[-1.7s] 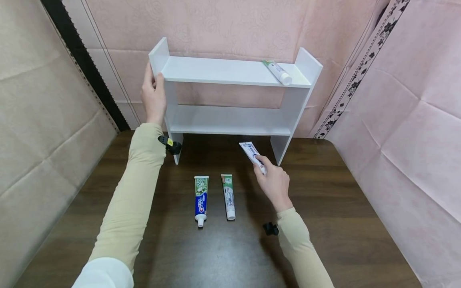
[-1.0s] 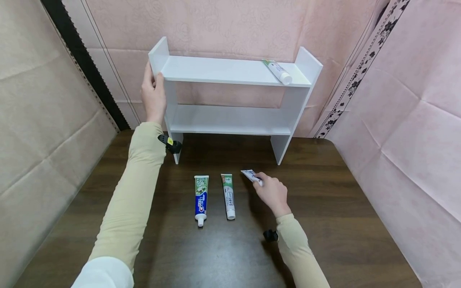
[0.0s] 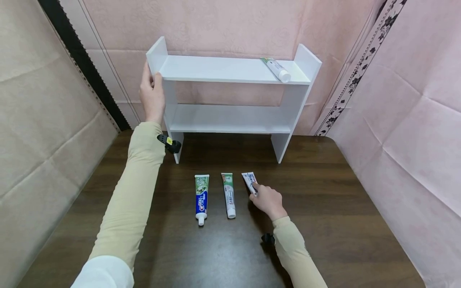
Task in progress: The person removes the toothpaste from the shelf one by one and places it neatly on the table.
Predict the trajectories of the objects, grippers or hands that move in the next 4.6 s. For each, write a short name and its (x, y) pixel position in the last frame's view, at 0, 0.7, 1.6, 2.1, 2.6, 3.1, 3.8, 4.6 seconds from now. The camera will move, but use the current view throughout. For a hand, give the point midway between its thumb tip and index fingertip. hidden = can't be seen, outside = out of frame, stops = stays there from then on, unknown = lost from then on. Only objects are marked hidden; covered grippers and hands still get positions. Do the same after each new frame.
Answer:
right hand: (250, 190) (250, 194) (249, 194) (249, 195) (253, 184) (271, 143) (280, 79) (276, 72)

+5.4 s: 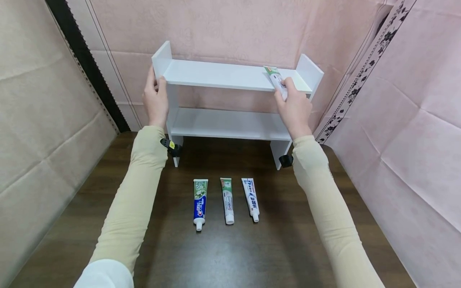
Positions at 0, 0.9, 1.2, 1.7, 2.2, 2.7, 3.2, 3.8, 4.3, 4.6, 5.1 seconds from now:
white and green toothpaste tube: (278, 83) (279, 86) (280, 89) (282, 95) (285, 103) (287, 109) (289, 118) (286, 143) (287, 159) (285, 171) (281, 183)
right hand: (279, 86) (279, 92) (281, 95) (283, 104) (285, 113) (286, 120) (289, 128) (287, 146) (288, 160) (284, 170) (278, 181)

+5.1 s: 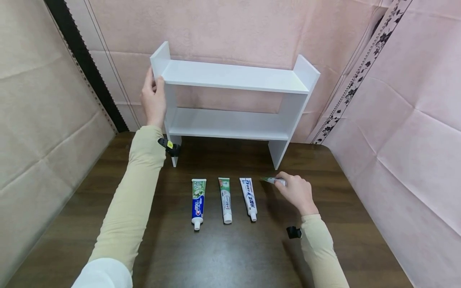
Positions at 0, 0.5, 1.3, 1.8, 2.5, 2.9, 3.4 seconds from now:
white and green toothpaste tube: (279, 182) (277, 187) (273, 192) (272, 195) stops
right hand: (275, 180) (274, 185) (271, 195) (270, 201) stops

